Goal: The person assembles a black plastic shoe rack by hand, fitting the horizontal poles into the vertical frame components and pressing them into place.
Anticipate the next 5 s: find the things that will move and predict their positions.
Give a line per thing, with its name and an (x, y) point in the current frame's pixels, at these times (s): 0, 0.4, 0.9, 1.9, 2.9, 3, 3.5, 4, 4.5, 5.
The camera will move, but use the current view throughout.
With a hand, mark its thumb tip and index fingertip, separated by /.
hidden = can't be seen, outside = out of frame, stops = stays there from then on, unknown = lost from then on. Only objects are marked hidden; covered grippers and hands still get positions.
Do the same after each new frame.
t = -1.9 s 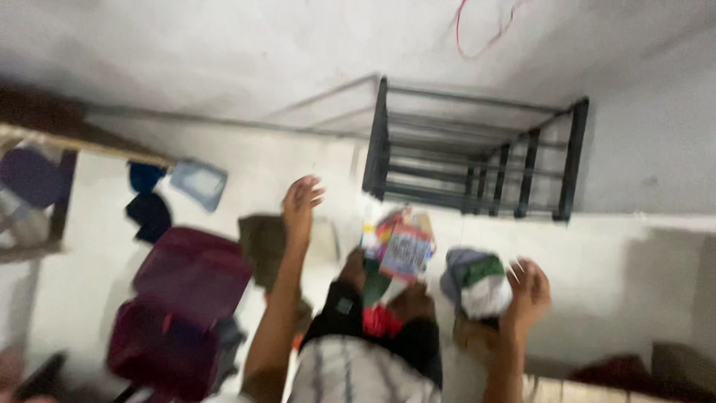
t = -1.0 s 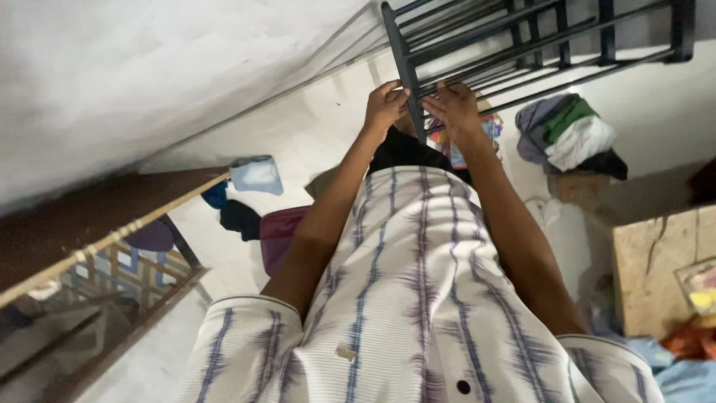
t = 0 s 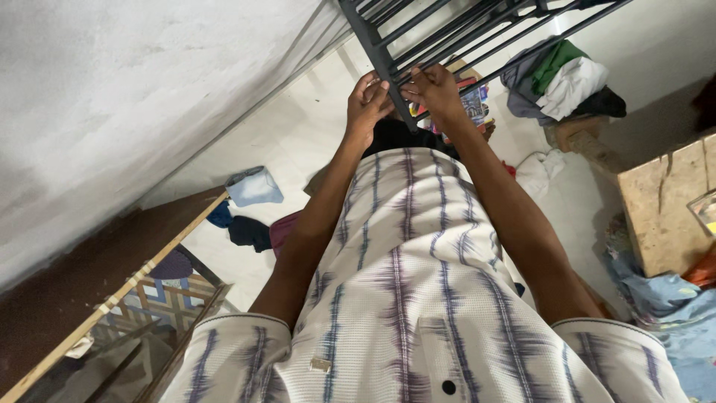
black plastic shoe rack: (481, 31) (484, 25) (474, 14) outside outside outside outside outside outside outside
left hand: (385, 84)/(382, 74) (383, 85)/(378, 74) (376, 74)/(354, 51) outside outside outside outside outside outside outside
right hand: (415, 68)/(414, 75) (428, 57)/(424, 60) (482, 52)/(478, 49) outside outside outside outside outside outside outside

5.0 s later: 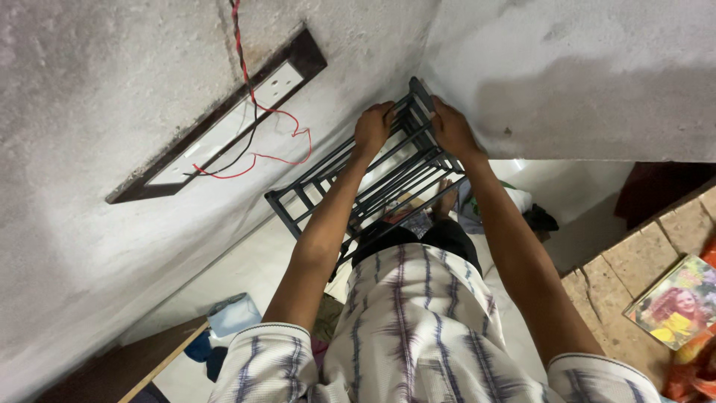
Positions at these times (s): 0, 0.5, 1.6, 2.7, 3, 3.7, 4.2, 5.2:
left hand: (392, 112)/(393, 102) (389, 111)/(391, 101) (375, 125)/(365, 107) (315, 242)/(297, 240) (312, 236)/(317, 235) (303, 242)/(316, 236) (329, 239)/(307, 235) (345, 222)/(336, 226)
right hand: (435, 115)/(434, 96) (430, 114)/(430, 93) (440, 118)/(439, 104) (454, 148)/(457, 128) (458, 145)/(452, 136) (456, 144)/(450, 140) (462, 143)/(453, 137) (468, 149)/(451, 146)

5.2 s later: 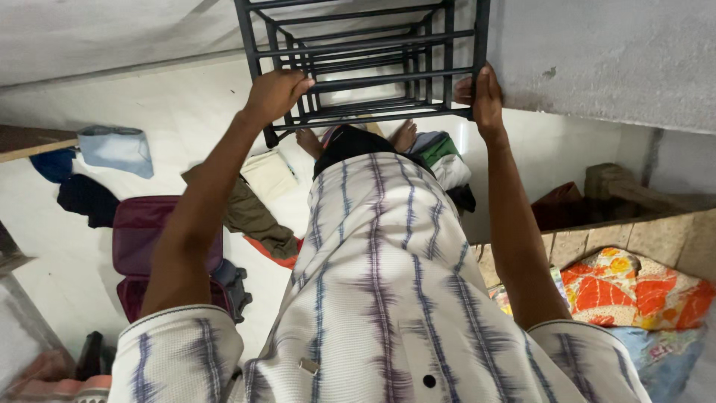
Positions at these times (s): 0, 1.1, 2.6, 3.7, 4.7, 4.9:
black plastic shoe rack: (367, 58) (365, 59) (364, 47) (367, 45) stops
left hand: (314, 85)/(300, 86) (365, 118)/(354, 120) (410, 41)/(413, 28) (411, 39)/(412, 29) (428, 30)/(417, 33) (426, 12)/(420, 8)
right hand: (487, 74)/(470, 64) (485, 91)/(467, 90) (477, 42)/(486, 15) (479, 41)/(487, 11) stops

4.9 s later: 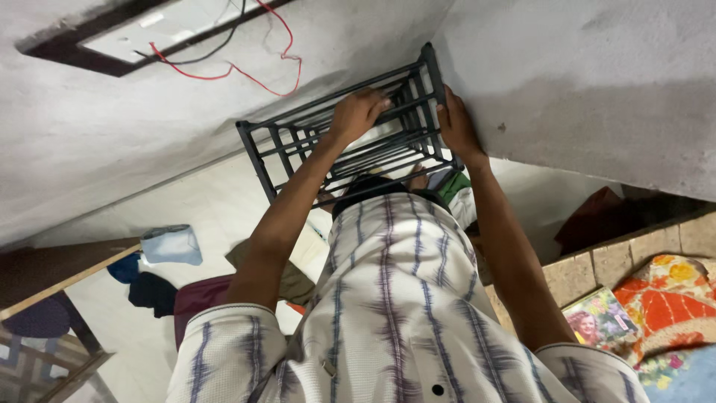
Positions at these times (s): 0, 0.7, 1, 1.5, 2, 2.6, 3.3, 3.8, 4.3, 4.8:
black plastic shoe rack: (347, 132) (347, 136) (347, 136) (347, 133) (348, 133) (346, 141) (359, 138) (357, 140) (362, 135) (349, 142)
left hand: (388, 102)/(383, 98) (397, 70)/(406, 62) (396, 70)/(406, 61) (393, 71)/(406, 61) (399, 69)/(409, 61) (401, 75)/(404, 67) (226, 148)/(212, 140) (240, 132)/(239, 121) (248, 128)/(248, 117) (245, 144)/(251, 133)
right hand: (440, 105)/(444, 84) (428, 75)/(434, 48) (429, 75)/(434, 47) (433, 77)/(436, 47) (432, 78)/(434, 46) (426, 82)/(431, 54) (427, 68)/(429, 51) (429, 57)/(432, 44) (435, 52)/(438, 40) (394, 87)/(408, 59)

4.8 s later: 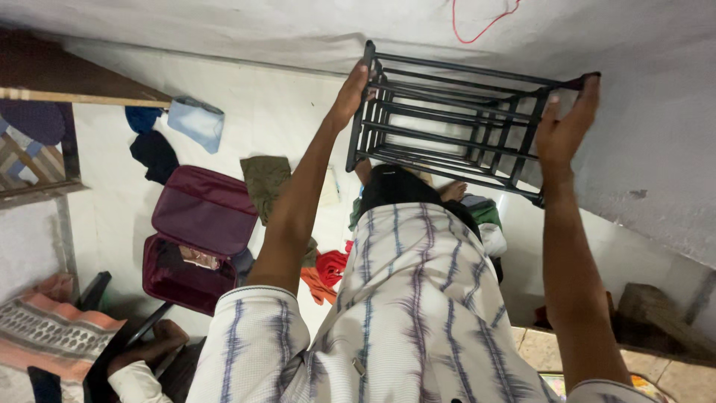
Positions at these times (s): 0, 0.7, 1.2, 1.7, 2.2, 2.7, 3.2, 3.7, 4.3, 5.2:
black plastic shoe rack: (464, 123) (469, 123) (471, 124) (474, 125) (477, 124) (479, 124) (474, 126) (473, 126) (477, 125) (481, 125)
left hand: (363, 67)/(369, 59) (361, 86)/(365, 83) (363, 87)/(368, 82) (366, 87)/(372, 85) stops
right hand: (551, 98)/(583, 78) (423, 101)/(414, 89) (423, 108)/(413, 96) (425, 109)/(415, 99) (429, 108)/(418, 98) (431, 105)/(420, 96) (431, 108)/(419, 97) (430, 109)/(417, 98) (428, 107)/(415, 99) (403, 104)/(388, 92)

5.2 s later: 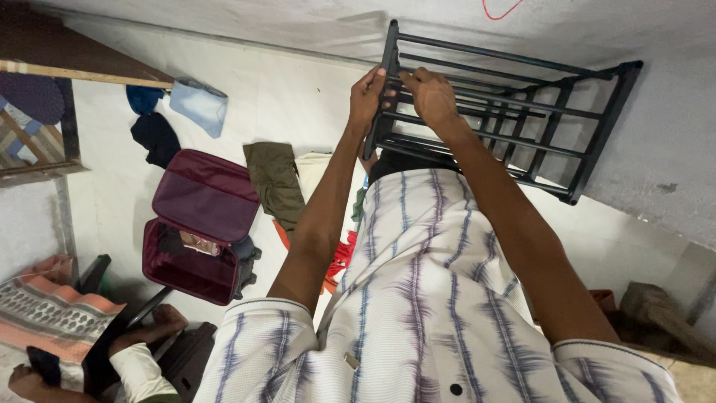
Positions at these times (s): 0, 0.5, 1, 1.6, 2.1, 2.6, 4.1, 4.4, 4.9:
left hand: (383, 71)/(387, 65) (382, 73)/(387, 67) (381, 73)/(386, 67) (385, 78)/(389, 69) (385, 78)/(395, 72) (374, 92)/(376, 77) (378, 106)/(384, 95) (374, 106)/(384, 97) (375, 105)/(390, 101)
right hand: (416, 88)/(402, 74) (410, 94)/(397, 81) (413, 89)/(400, 77) (409, 90)/(402, 80) (410, 90)/(403, 77) (404, 129)/(401, 111) (406, 126)/(400, 111) (399, 147)/(397, 130) (400, 160)/(389, 149)

